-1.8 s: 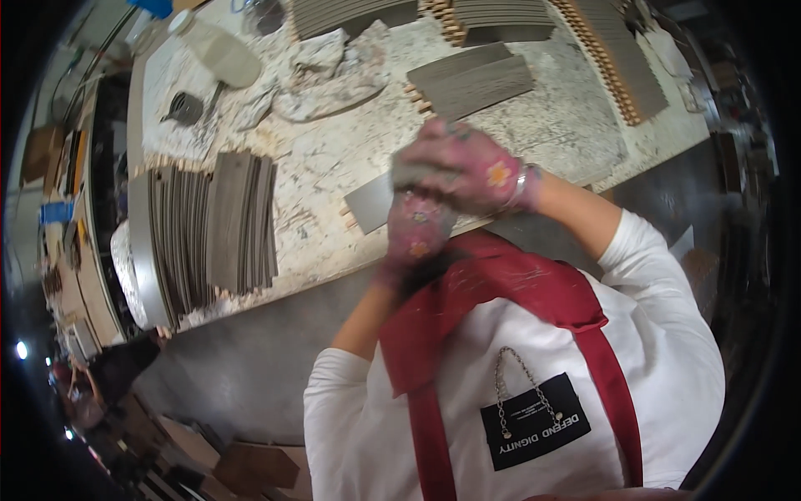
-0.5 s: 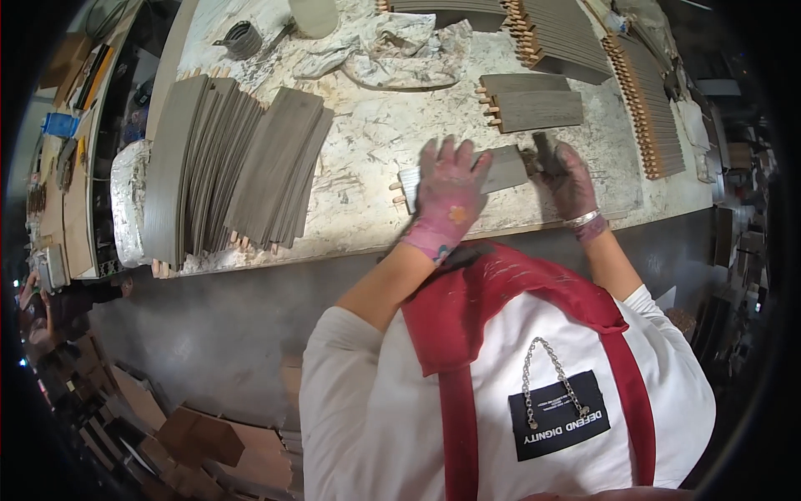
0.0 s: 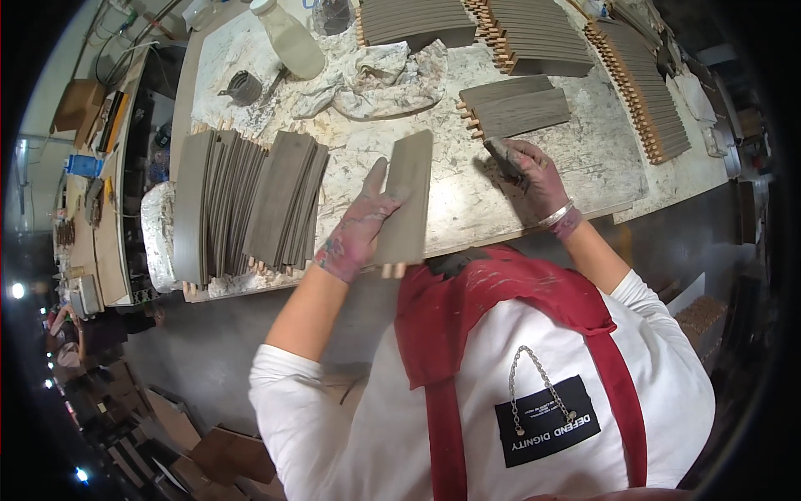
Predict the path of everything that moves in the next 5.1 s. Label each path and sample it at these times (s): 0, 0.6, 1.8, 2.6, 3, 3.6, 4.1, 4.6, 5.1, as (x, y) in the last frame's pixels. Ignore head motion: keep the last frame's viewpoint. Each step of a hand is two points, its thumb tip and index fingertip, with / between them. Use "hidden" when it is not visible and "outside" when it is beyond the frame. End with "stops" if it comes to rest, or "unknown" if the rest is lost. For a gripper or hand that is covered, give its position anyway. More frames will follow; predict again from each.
grey wooden slat with dowels: (407, 200) (424, 163) (441, 174) (434, 177) (429, 181) (436, 177) (424, 183) (413, 160) (405, 152)
dark grey sanding sponge: (503, 158) (486, 154) hidden hidden hidden hidden (478, 148) stops
left hand: (403, 196)/(390, 169) (415, 168)/(413, 133) (420, 186)/(426, 168) (398, 197)/(411, 190) (390, 203)/(407, 192) (413, 214)/(419, 197) (344, 204)/(344, 192) (403, 225)/(393, 185) (378, 283)/(382, 271)
right hand: (517, 153)/(503, 143) (483, 172)/(481, 119) (455, 194)/(432, 163) (449, 199)/(422, 169) (452, 206)/(425, 177) (449, 203)/(428, 176) (455, 206)/(428, 176) (466, 204)/(455, 160) (410, 158)/(391, 170)

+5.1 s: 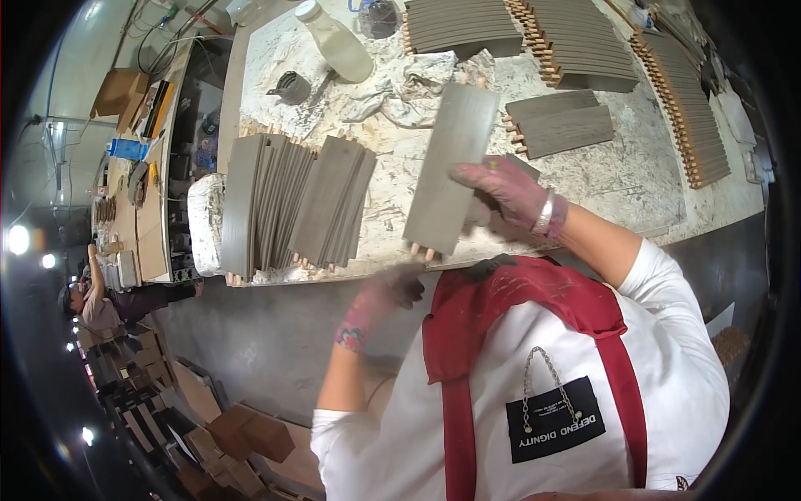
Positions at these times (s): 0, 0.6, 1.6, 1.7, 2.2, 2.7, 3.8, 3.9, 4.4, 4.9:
grey wooden slat with dowels: (451, 167) (322, 185) stops
grey wooden slat with dowels: (566, 130) (566, 130) (556, 165) (541, 180) (543, 176) (541, 175) (486, 187) (512, 181) (514, 182) (509, 167)
dark grey sanding sponge: (522, 167) hidden (642, 194) (629, 190) (592, 174) (503, 210) (472, 139) (508, 127) (563, 160) (597, 156)
left hand: (415, 285)/(421, 273) (415, 243)/(426, 240) (524, 197)/(530, 154) (510, 208)/(519, 167) (527, 199)/(539, 164) (515, 176)/(535, 159) (541, 217)/(541, 184) (511, 218)/(499, 174) (482, 215)/(483, 172) (476, 177)/(469, 151)
right hand: (455, 173)/(437, 181) (468, 170)/(463, 160) (633, 194)/(628, 181) (617, 191)/(614, 179) (578, 187)/(583, 171) (504, 226)/(498, 218) (476, 149)/(467, 137) (508, 132)/(505, 115) (554, 164)/(554, 154) (592, 160)/(590, 145)

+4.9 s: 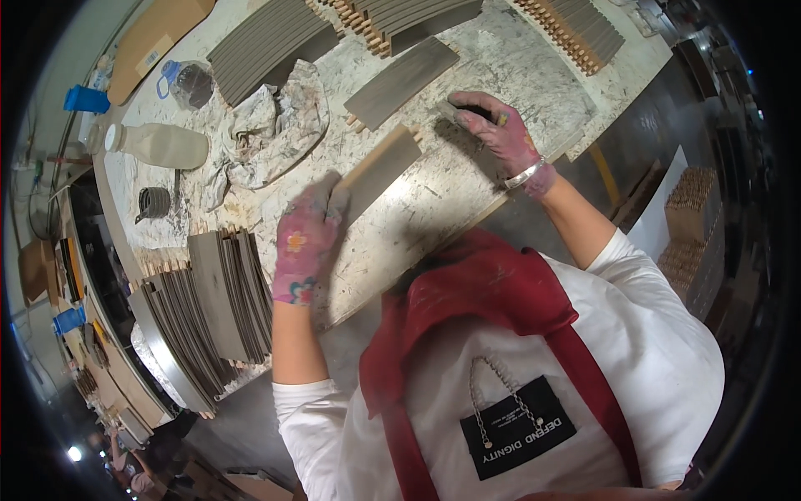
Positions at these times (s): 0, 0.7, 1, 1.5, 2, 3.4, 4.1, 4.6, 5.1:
grey wooden slat with dowels: (374, 174) (379, 188) (380, 183) (389, 175) (362, 208) (207, 295) stops
grey wooden slat with dowels: (400, 81) (400, 81) (400, 81) (400, 81) (400, 81) (403, 81) (408, 144) stops
dark grey sanding sponge: (458, 116) (449, 183) (335, 257) (312, 237) (406, 139) (498, 110) (439, 100) (372, 222) (490, 88)
left hand: (348, 201)/(330, 176) (386, 212)/(375, 180) (428, 229)/(418, 204) (427, 236)/(418, 215) (424, 211)/(398, 174) (381, 138)/(358, 98) (396, 185)/(395, 145) (376, 159)/(379, 135) (404, 162)/(394, 118)
right hand: (460, 116)/(452, 99) (445, 189)/(444, 172) (355, 263)/(342, 255) (306, 240)/(311, 225) (395, 142)/(390, 126) (511, 100)/(496, 96) (436, 108)/(435, 93) (388, 230)/(368, 229) (494, 99)/(485, 79)

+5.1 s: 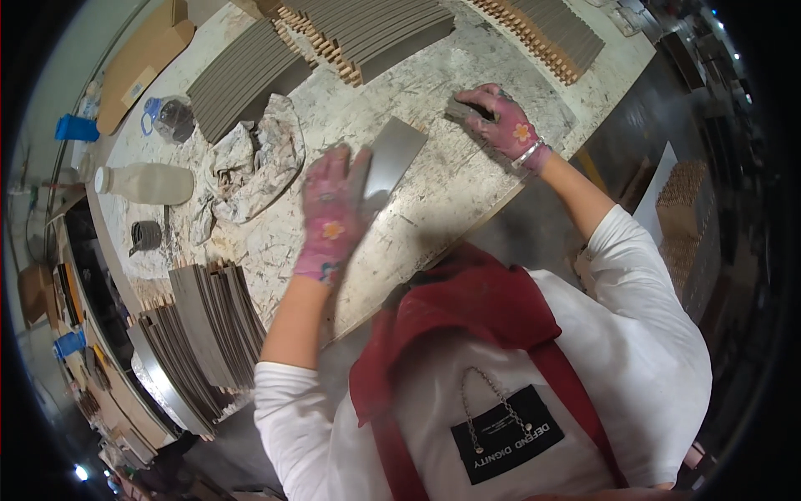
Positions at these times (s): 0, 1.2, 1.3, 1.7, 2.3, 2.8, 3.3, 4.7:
grey wooden slat with dowels: (382, 169) (352, 167) (354, 167) (355, 174) (351, 205) (359, 184) (349, 189) (219, 330)
dark grey sanding sponge: (463, 110) (423, 121) (407, 119) (423, 190) (274, 220) (409, 94) (345, 143) (372, 181)
left hand: (379, 192)/(367, 150) (356, 186)/(334, 153) (362, 194)/(342, 155) (364, 199)/(346, 163) (414, 224)/(390, 191) (404, 226)/(385, 191) (375, 221)/(338, 182) (247, 349)/(196, 338)
right hand: (467, 121)/(457, 101) (426, 114)/(427, 105) (408, 117)/(409, 104) (434, 191)/(423, 174) (299, 206)/(295, 203) (412, 100)/(419, 92) (364, 140)/(358, 122) (393, 168)/(383, 151)

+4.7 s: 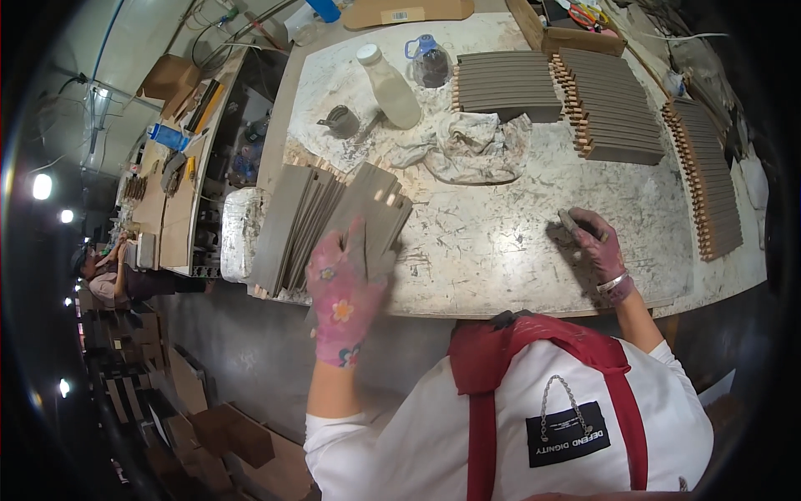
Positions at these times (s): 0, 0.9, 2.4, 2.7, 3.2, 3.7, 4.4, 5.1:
grey wooden slat with dowels: (373, 232) (443, 256) stops
dark grey sanding sponge: (571, 225) (518, 224) stops
small thin swab: hidden (363, 135) (373, 175) (373, 174) (356, 195) (340, 212) (338, 217) (382, 178)
left hand: (381, 263)/(355, 220) (261, 292)/(253, 269) (378, 265)/(362, 249) (377, 264)/(361, 248) (379, 270)/(360, 244) (378, 275)/(360, 245) (382, 268)/(366, 245) (378, 266)/(360, 244)
right hand: (574, 230)/(571, 214) (370, 139)/(370, 134) (370, 168)/(379, 169) (369, 169)/(379, 170) (357, 192)/(362, 189) (346, 209)/(348, 204) (343, 216)/(347, 210) (387, 172)/(391, 172)

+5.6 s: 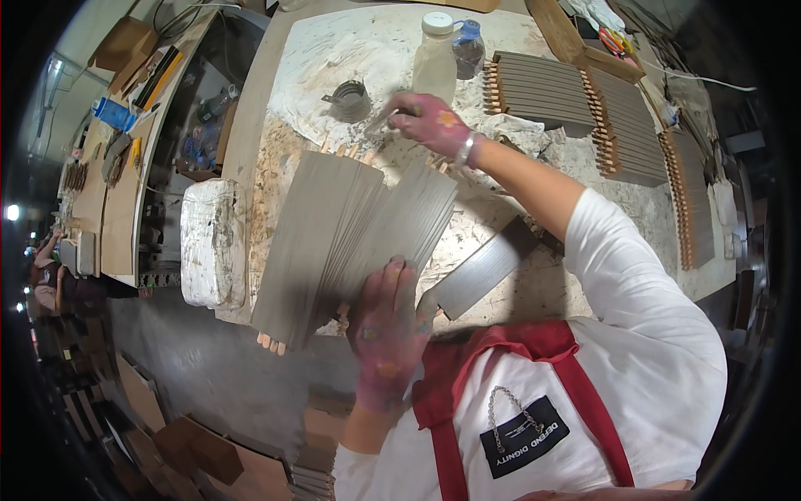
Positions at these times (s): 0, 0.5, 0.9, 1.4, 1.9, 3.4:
grey wooden slat with dowels: (483, 267) (483, 267) (483, 267) (483, 267) (485, 274) (414, 256)
stained white rag: (513, 140) (513, 140) (498, 151) (440, 112) (534, 163) (534, 163)
left hand: (425, 297)/(409, 273) (413, 294)/(403, 275) (382, 312)/(373, 290) (378, 301)/(376, 293) (462, 307)/(471, 285) (425, 294)/(406, 270)
right hand: (393, 123)/(384, 111) (563, 186)/(567, 153) (518, 164)/(516, 147) (433, 214)/(422, 198) (582, 195)/(577, 178) (566, 35)/(578, 37)

